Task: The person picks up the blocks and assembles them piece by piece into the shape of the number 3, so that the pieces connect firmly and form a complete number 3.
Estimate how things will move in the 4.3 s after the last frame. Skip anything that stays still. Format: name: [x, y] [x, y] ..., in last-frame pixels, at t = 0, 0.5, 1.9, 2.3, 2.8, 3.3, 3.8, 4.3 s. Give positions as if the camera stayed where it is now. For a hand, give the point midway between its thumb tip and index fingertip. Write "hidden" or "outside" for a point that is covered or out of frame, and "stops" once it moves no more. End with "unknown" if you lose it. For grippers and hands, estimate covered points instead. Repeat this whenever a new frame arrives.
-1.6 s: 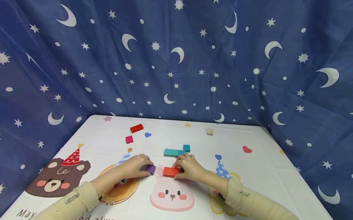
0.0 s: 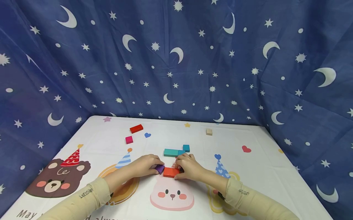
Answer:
left hand: [161, 170] [162, 170] [163, 167] [165, 162] [165, 156] [165, 152] stops
right hand: [174, 175] [175, 175] [174, 173] [176, 168] [179, 163] [182, 156] [188, 151] [192, 147]

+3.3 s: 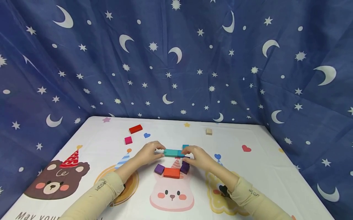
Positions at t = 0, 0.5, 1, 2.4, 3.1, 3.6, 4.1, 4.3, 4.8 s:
right hand: [182, 157] [187, 151] [192, 147] [205, 135] [208, 132] stops

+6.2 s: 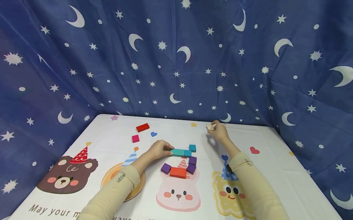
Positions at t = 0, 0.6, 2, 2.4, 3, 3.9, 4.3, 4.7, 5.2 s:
beige wooden cube block: [210, 128] [203, 131] [194, 138] [192, 140] stops
right hand: [210, 127] [202, 132] [194, 137] [192, 138] stops

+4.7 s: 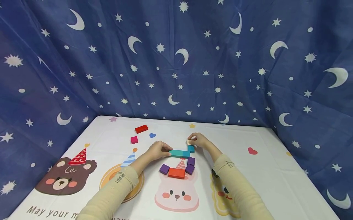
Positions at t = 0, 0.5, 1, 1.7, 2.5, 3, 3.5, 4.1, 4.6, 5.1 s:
red rectangular block: [141, 129] [141, 129] [141, 129] [141, 129] [141, 129] [141, 129] [141, 129] [143, 133] [144, 136] [147, 133]
left hand: [171, 152] [171, 152] [171, 151] [155, 144] [133, 146] [132, 142] [135, 138] [136, 144] stops
right hand: [188, 141] [189, 140] [188, 140] [189, 136] [164, 129] [149, 130] [144, 131] [147, 133] [148, 134] [150, 134]

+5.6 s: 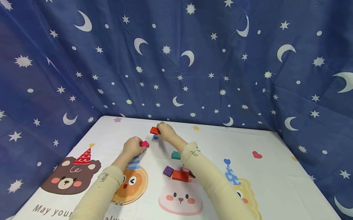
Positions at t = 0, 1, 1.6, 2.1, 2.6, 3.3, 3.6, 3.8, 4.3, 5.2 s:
red rectangular block: [156, 131] [171, 132] [181, 135] [185, 136] [185, 135] [184, 137] [184, 137] stops
pink cube block: [145, 144] [155, 143] [163, 144] [164, 143] [166, 142] [167, 141] [166, 141] [166, 142] [168, 141] [169, 141]
left hand: [144, 147] [154, 143] [162, 144] [164, 144] [166, 143] stops
right hand: [158, 132] [171, 133] [181, 135] [185, 137] [185, 136] [185, 137] stops

